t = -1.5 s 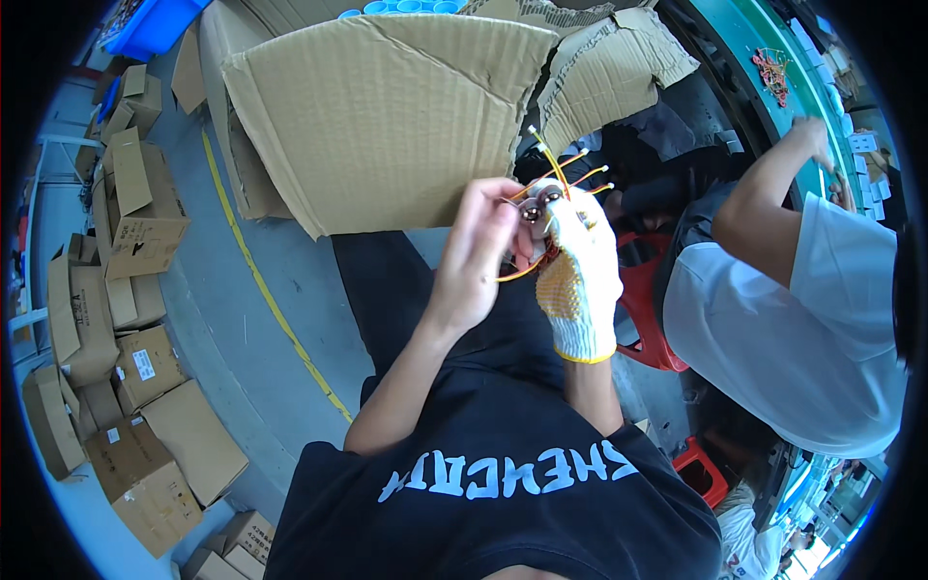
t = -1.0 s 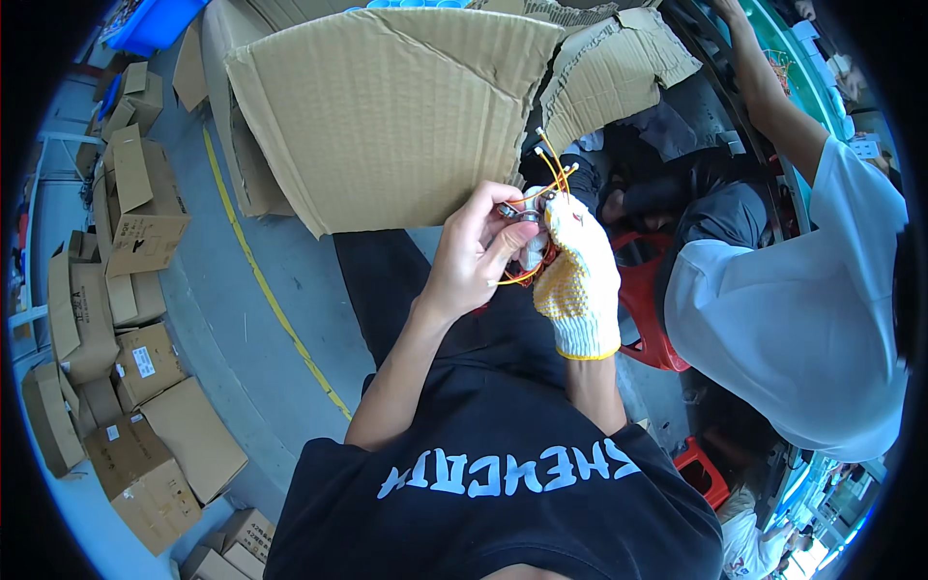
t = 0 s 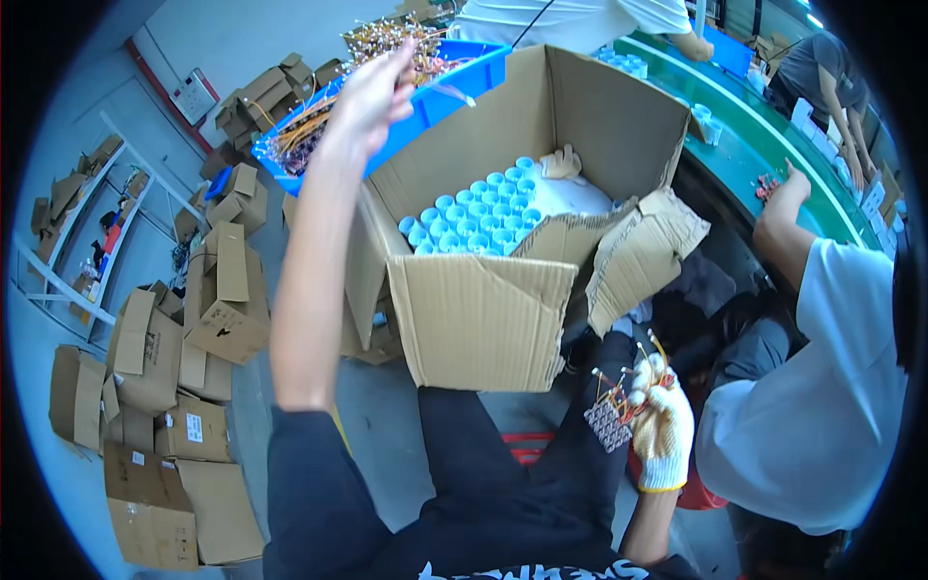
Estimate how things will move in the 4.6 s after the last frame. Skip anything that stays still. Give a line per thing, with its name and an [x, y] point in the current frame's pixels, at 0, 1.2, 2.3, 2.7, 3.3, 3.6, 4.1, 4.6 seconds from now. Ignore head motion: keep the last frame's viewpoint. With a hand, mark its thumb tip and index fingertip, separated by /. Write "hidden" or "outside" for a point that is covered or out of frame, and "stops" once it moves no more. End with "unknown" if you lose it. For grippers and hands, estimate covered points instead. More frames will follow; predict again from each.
circuit board panel with round metal contacts and orange wires: [615, 418] [612, 409] [619, 399] [619, 394] [604, 406] [599, 391] [596, 399] [609, 397]
bunch of small wired circuit boards: hidden [594, 387] [580, 385] [569, 377] [575, 378] [572, 396] [570, 384] [583, 383]
left hand: [404, 42]/[411, 64] [602, 396]/[597, 391] [592, 377]/[588, 378] [580, 363]/[585, 362] [590, 368]/[594, 374] [572, 354]/[577, 359] [594, 372]/[592, 371] [587, 341]/[604, 346]
right hand: [662, 389]/[656, 360] [631, 370]/[625, 350] [600, 392]/[614, 367] [597, 389]/[613, 360] [602, 382]/[606, 366] [595, 381]/[601, 365] [600, 393]/[611, 372] [589, 399]/[622, 348]

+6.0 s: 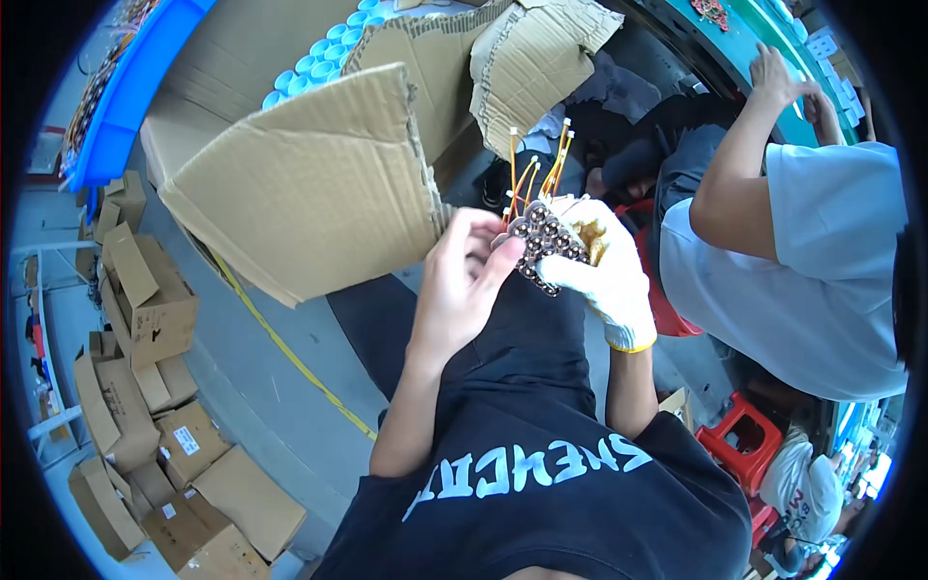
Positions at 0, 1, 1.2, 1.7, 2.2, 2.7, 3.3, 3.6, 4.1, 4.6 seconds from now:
circuit board panel with round metal contacts and orange wires: [545, 246] [553, 257] [542, 194] [565, 191] [553, 202] [521, 207] [513, 205] [504, 206] [499, 216] [505, 220]
left hand: [519, 238]/[504, 230] [544, 256]/[534, 239] [505, 205]/[507, 199] [502, 237]/[494, 214] [513, 251]/[499, 244] [475, 245]/[473, 244] [471, 228]/[469, 229] [474, 224]/[470, 221] [464, 221]/[464, 217] [473, 198]/[476, 201]
right hand: [552, 262]/[558, 211] [554, 279]/[552, 197] [597, 203]/[608, 156] [569, 188]/[556, 187] [534, 217]/[527, 214] [495, 230]/[489, 223] [493, 226]/[487, 221] [493, 219]/[483, 211] [483, 233]/[476, 227] [487, 245]/[486, 234]

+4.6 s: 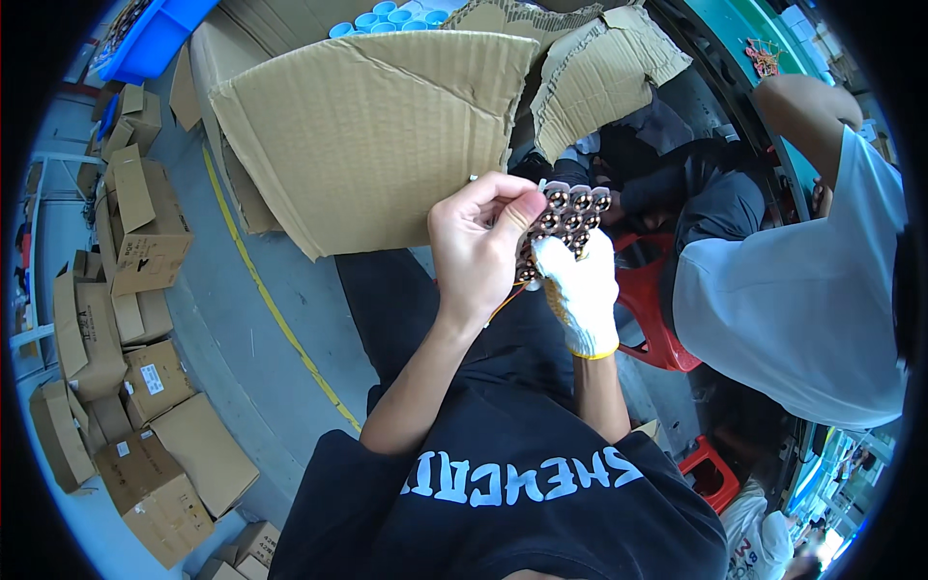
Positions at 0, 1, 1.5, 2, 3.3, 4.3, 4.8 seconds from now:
circuit board panel with round metal contacts and orange wires: [563, 222] [584, 225] [581, 221] [598, 221] [610, 211] [577, 224] [571, 218]
left hand: [543, 193]/[543, 196] [545, 251]/[534, 240] [560, 245]/[557, 232] [550, 237]/[547, 216] [553, 239]/[549, 217] [520, 225]/[533, 212] [564, 241]/[548, 229]
right hand: [536, 242]/[534, 230] [605, 235]/[584, 220] [585, 232]/[571, 212] [612, 219]/[600, 200] [572, 229]/[567, 200] [604, 217]/[569, 199] [574, 239]/[583, 214]

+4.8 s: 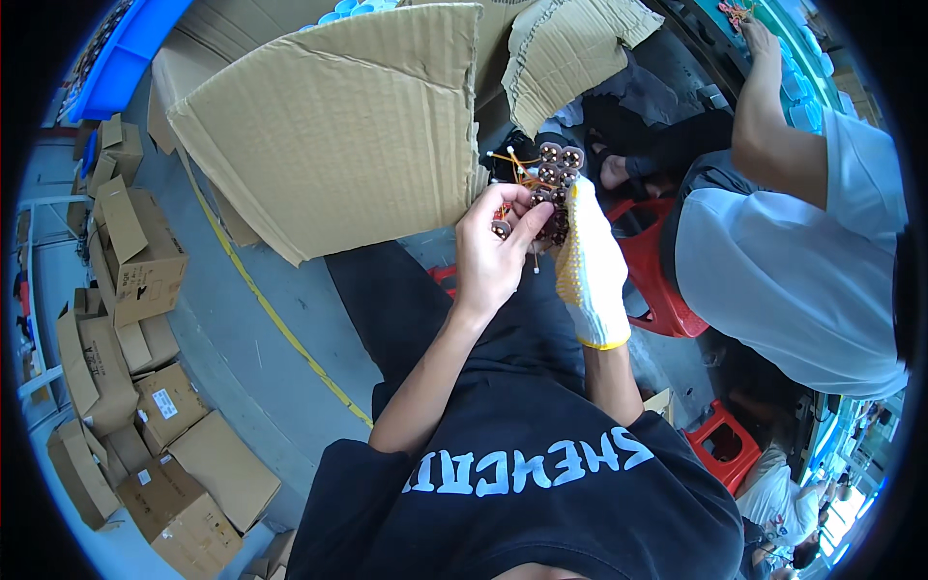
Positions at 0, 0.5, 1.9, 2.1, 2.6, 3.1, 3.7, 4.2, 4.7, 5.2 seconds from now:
circuit board panel with round metal contacts and orange wires: [552, 188] [545, 179] [553, 191] [551, 196] [559, 196] [640, 204] [672, 258] [570, 198] [614, 87] [557, 123]
bunch of small wired circuit boards: [502, 226] [508, 228] [510, 215] [508, 211] [521, 207] [531, 220] [313, 68] hidden hidden hidden
left hand: [548, 213]/[530, 202] [537, 207]/[519, 200] [515, 181]/[522, 192] [534, 190]/[535, 193] [502, 168]/[539, 188] [503, 177]/[540, 190] [248, 20]/[307, 30] unknown
right hand: [558, 210]/[564, 184] [556, 191]/[553, 168] [574, 196]/[565, 182] [564, 199]/[557, 186] [544, 199]/[553, 182] [654, 199]/[639, 183] [688, 254]/[677, 220] [592, 179]/[583, 169] [627, 84]/[616, 62] [575, 132]/[561, 104]

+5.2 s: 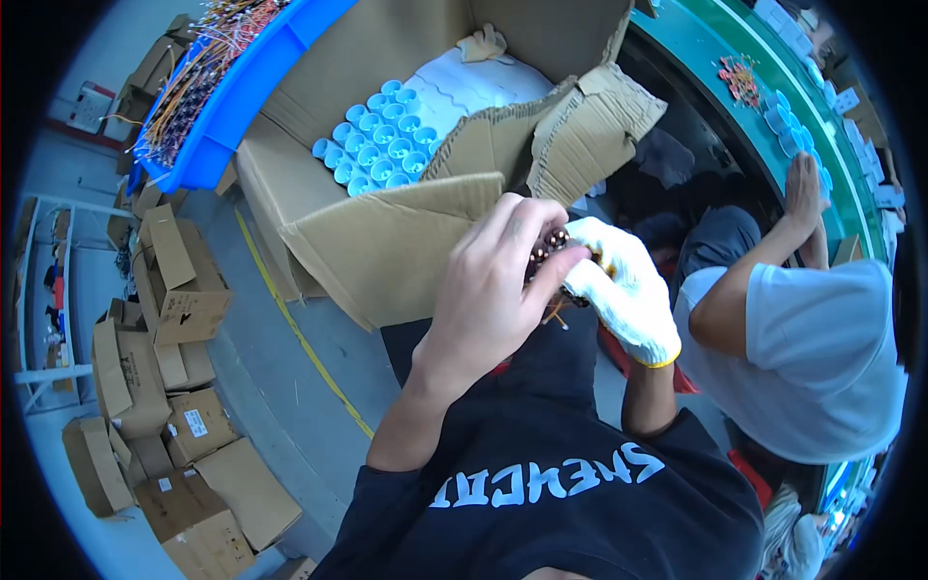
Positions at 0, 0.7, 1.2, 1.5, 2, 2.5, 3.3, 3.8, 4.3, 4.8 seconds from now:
circuit board panel with round metal contacts and orange wires: [554, 261] [572, 313] [595, 302] [598, 298] [586, 306] [568, 296] [584, 273] [595, 274] [587, 293] [582, 283]
bunch of small wired circuit boards: hidden hidden [565, 282] [556, 288] [552, 284] hidden hidden [547, 262] [555, 290] [553, 272]
left hand: [567, 245]/[554, 216] [567, 296]/[561, 267] [544, 241]/[583, 251] [556, 246]/[571, 254] [586, 277]/[576, 279] [557, 250]/[561, 261] [533, 233]/[548, 243] [544, 227]/[562, 251] [568, 253]/[571, 268] [579, 256]/[581, 255]
right hand: [566, 265]/[561, 237] [572, 295]/[563, 281] [568, 303]/[586, 255] [580, 316]/[600, 251] [597, 275]/[587, 259] [579, 261]/[568, 249] [623, 238]/[605, 220] [583, 279]/[580, 253] [592, 258]/[576, 255] [587, 272]/[591, 258]

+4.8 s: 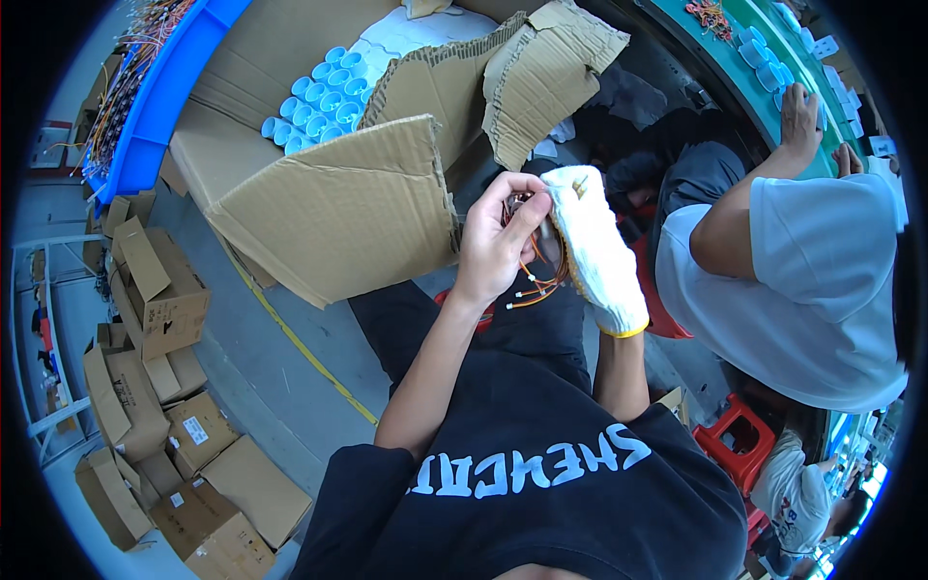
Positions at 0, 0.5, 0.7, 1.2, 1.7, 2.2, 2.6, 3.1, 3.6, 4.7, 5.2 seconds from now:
circuit board panel with round metal contacts and orange wires: [548, 225] [550, 226] [548, 226] [554, 213] [585, 191] [576, 215] [549, 202] [545, 213] [560, 229] [536, 226] hidden
bunch of small wired circuit boards: [513, 215] [509, 216] [505, 212] [521, 208] [512, 213] [526, 232] [518, 227] [511, 234] [521, 213] [524, 258] hidden
left hand: [541, 194]/[544, 193] [535, 205]/[534, 194] [526, 205]/[532, 199] [494, 177]/[523, 182] [490, 166]/[511, 189] [547, 184]/[562, 200] [516, 178]/[536, 189] [503, 190]/[525, 205] [506, 172]/[530, 174] [523, 202]/[534, 203] unknown
right hand: [551, 211]/[555, 195] [575, 190]/[553, 187] [572, 183]/[545, 186] [521, 235]/[549, 185] [583, 210]/[593, 153] [572, 224]/[584, 189] [563, 217]/[569, 181] [551, 213]/[546, 197] [544, 237]/[556, 182] [536, 236]/[540, 197] [537, 199]/[529, 195]

